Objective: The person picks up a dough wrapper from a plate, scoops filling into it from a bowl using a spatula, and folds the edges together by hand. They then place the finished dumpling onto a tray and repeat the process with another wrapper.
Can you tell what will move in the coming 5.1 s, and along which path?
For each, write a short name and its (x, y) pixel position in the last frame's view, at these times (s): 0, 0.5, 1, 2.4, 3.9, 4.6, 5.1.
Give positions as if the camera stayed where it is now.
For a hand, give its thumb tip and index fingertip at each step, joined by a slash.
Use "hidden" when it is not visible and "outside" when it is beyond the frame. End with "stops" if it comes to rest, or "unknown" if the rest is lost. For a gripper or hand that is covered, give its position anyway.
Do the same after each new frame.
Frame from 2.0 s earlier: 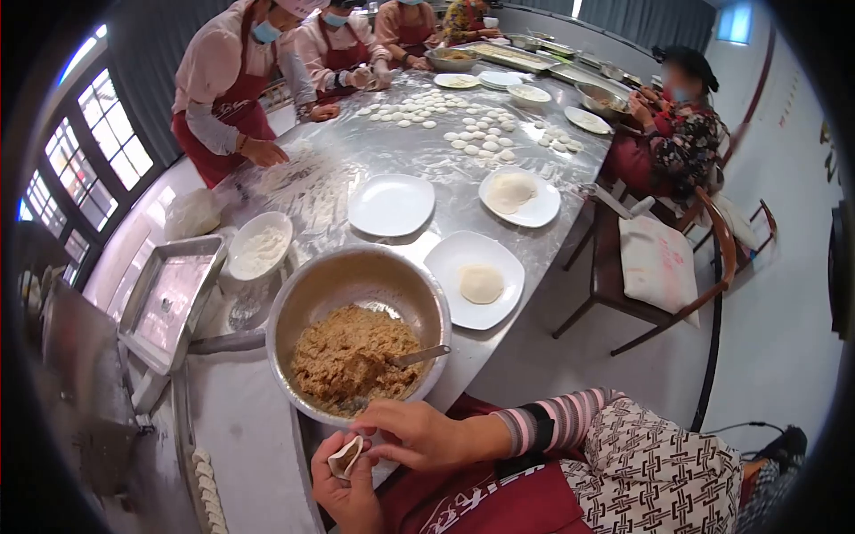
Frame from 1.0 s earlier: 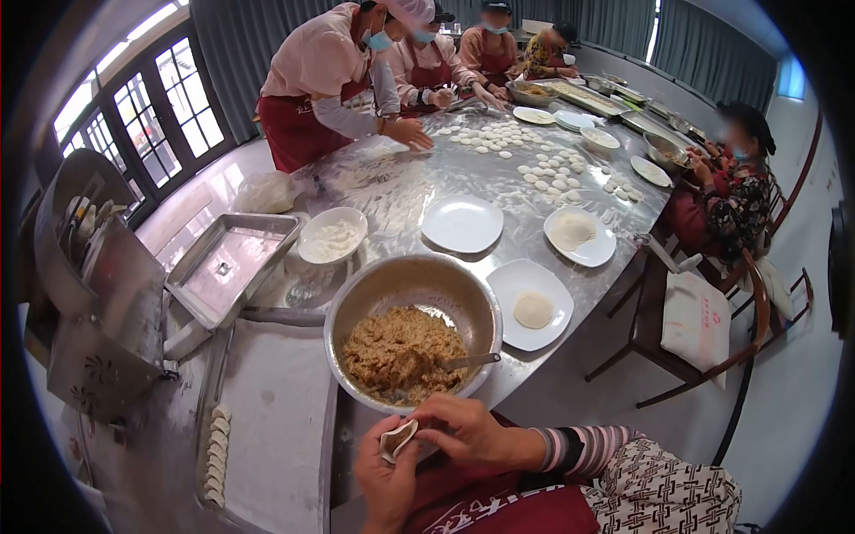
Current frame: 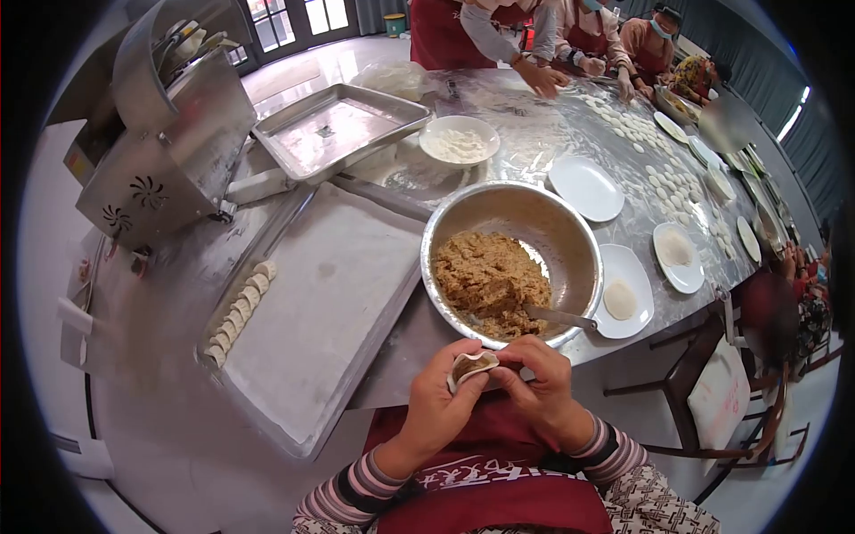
left hand: (480, 374)/(478, 347) (487, 378)/(482, 350) (488, 378)/(485, 349) (478, 367)/(474, 339) (483, 373)/(482, 332) (467, 375)/(488, 333) (486, 375)/(482, 327)

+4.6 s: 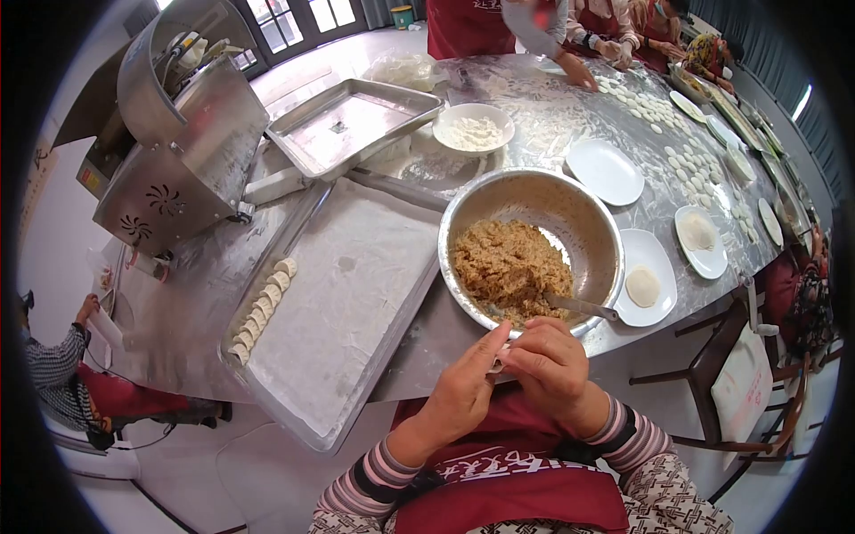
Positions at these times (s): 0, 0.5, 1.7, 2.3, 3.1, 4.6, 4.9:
filled dumpling: (498, 360) (501, 349) (494, 354) (493, 357) (498, 369) (477, 368) (476, 366)
left hand: (485, 367)/(506, 324) (505, 367)/(500, 318) (498, 371)/(496, 324) (497, 370)/(497, 325) (500, 377)/(511, 348) (499, 372)/(491, 331) (499, 374)/(494, 331)
right hand: (507, 363)/(510, 353) (507, 357)/(514, 357) (500, 364)/(509, 353) (495, 367)/(501, 355) (487, 383)/(470, 360) (475, 386)/(469, 366) (481, 373)/(473, 361)

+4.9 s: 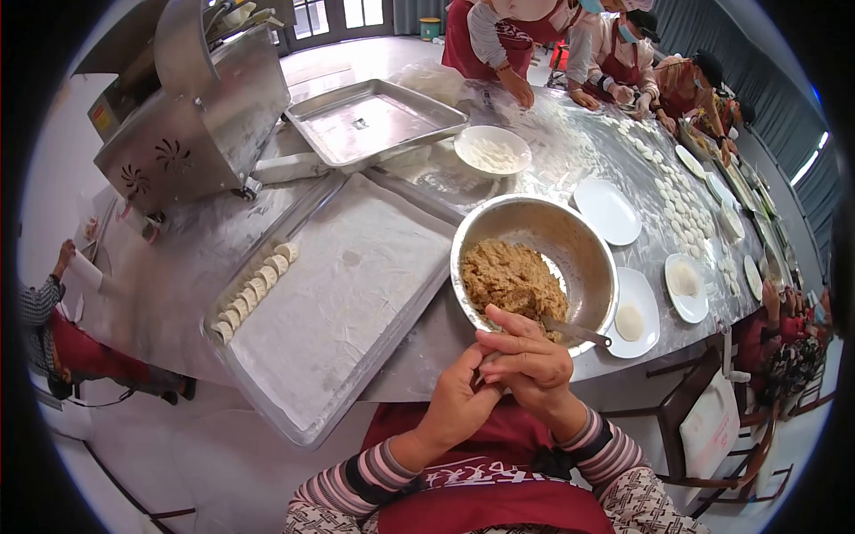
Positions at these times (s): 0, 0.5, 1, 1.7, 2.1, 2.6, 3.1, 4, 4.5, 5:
filled dumpling: (484, 372) (491, 364) (493, 359) (495, 357) (501, 358) (501, 370) (497, 378) hidden hidden (468, 384)
left hand: (503, 383)/(503, 342) (507, 375)/(507, 339) (509, 368)/(510, 336) (515, 370)/(510, 335) (500, 364)/(516, 334) (479, 344)/(523, 347) (488, 340)/(533, 351) (475, 320)/(525, 337) (466, 318)/(519, 336) (449, 337)/(509, 357)
right hand: (489, 380)/(484, 367) (494, 376)/(494, 361) (497, 370)/(500, 348) (504, 362)/(510, 345) (507, 366)/(508, 348) (507, 375)/(505, 360) (503, 390)/(498, 375) (486, 398)/(480, 392) (480, 406)/(474, 390) (479, 402)/(470, 379)

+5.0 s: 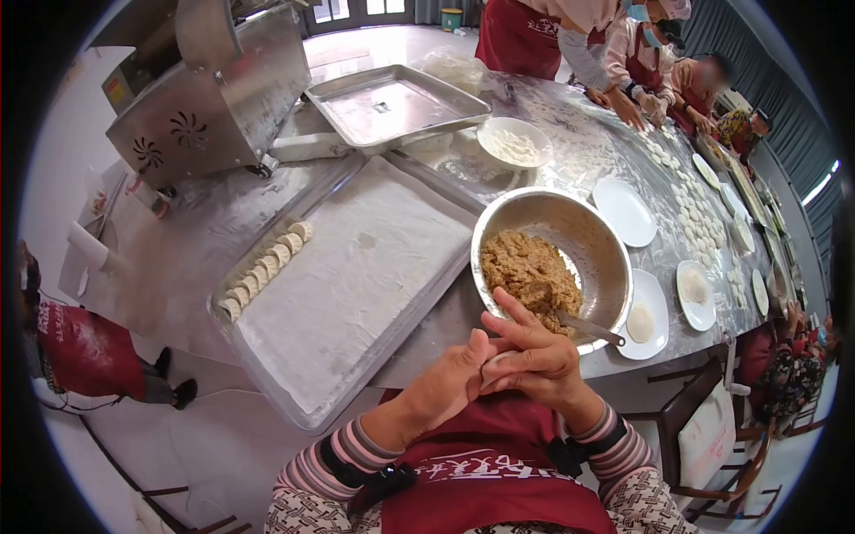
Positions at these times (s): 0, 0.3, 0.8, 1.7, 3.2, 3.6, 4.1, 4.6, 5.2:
filled dumpling: (489, 372) (487, 364) (485, 365) (309, 354) (308, 222) stops
single round dough wrapper: (640, 323) (640, 323) (640, 323) (640, 323) (640, 323) (640, 323) (640, 323) (640, 323) (623, 332)
small stack of dough wrappers: (640, 324) (640, 324) (640, 324) (640, 324) (640, 324) (640, 324) (640, 324) (640, 324) (621, 334)
left hand: (473, 324)/(528, 349) (455, 328)/(510, 335) (455, 341)/(498, 330) (268, 311)/(328, 309) (205, 300)/(194, 290) (203, 298)/(194, 290) (201, 312)/(199, 308) unknown
right hand: (496, 392)/(489, 368) (486, 382)/(484, 356) (487, 370)/(485, 348) (325, 367)/(295, 344) (313, 219)/(321, 217) (322, 217)/(326, 205) (534, 403)/(534, 379) unknown

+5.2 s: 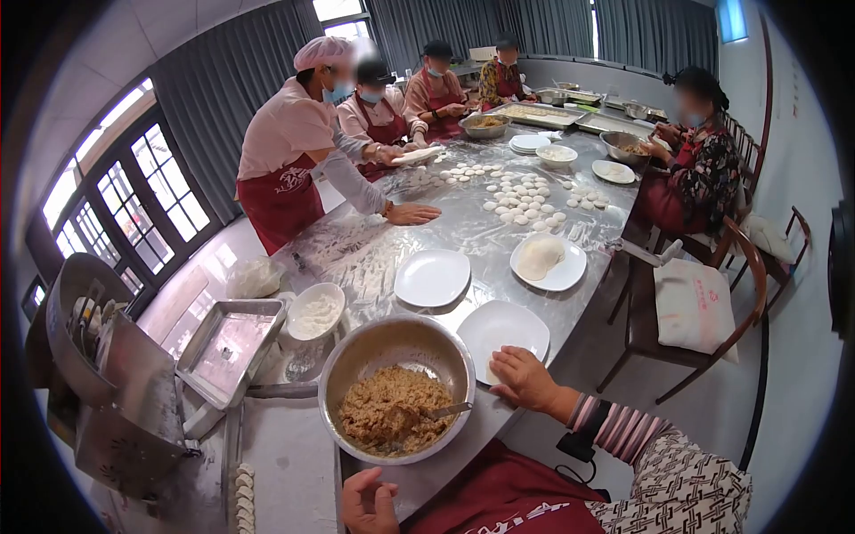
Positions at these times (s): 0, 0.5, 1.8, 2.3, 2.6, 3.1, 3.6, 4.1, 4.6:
single round dough wrapper: (496, 370) (499, 371) (518, 327) (439, 429) (430, 433) (394, 455) (408, 465) (407, 458) (396, 459)
small stack of dough wrappers: (496, 372) (499, 375) (507, 345) stops
left hand: (381, 488)/(374, 471) (384, 494)/(377, 478) (396, 491)/(394, 479) (421, 430)/(455, 416) (419, 433)/(437, 417) (394, 452)/(390, 439) (405, 460)/(402, 455) (404, 457)/(402, 451) (397, 457)/(392, 445)
right hand: (494, 390)/(495, 363) (505, 370)/(500, 360) (526, 308)/(522, 316) (467, 430)/(452, 419) (468, 452)/(457, 432) (566, 287)/(555, 265) (571, 286)/(563, 282) (564, 278)/(565, 283) (565, 260)/(566, 261)

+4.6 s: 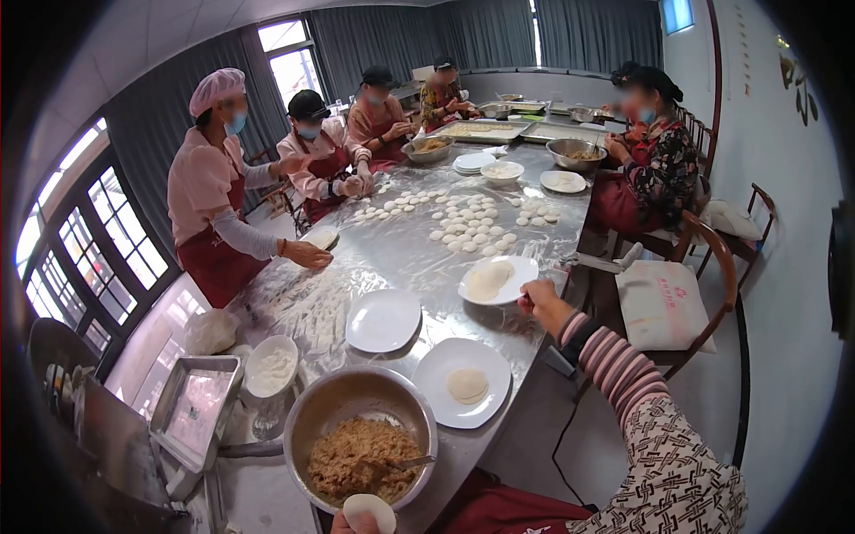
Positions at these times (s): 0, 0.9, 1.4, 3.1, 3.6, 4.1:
single round dough wrapper: (369, 514) (262, 533) outside hidden hidden hidden
white plate with pile of wrappers: (498, 280) (507, 231) (507, 229) hidden hidden hidden
left hand: (368, 515)/(362, 502) (258, 533)/(263, 524) outside unknown
right hand: (519, 286)/(520, 287) (541, 229)/(545, 230) (547, 233)/(549, 234) unknown

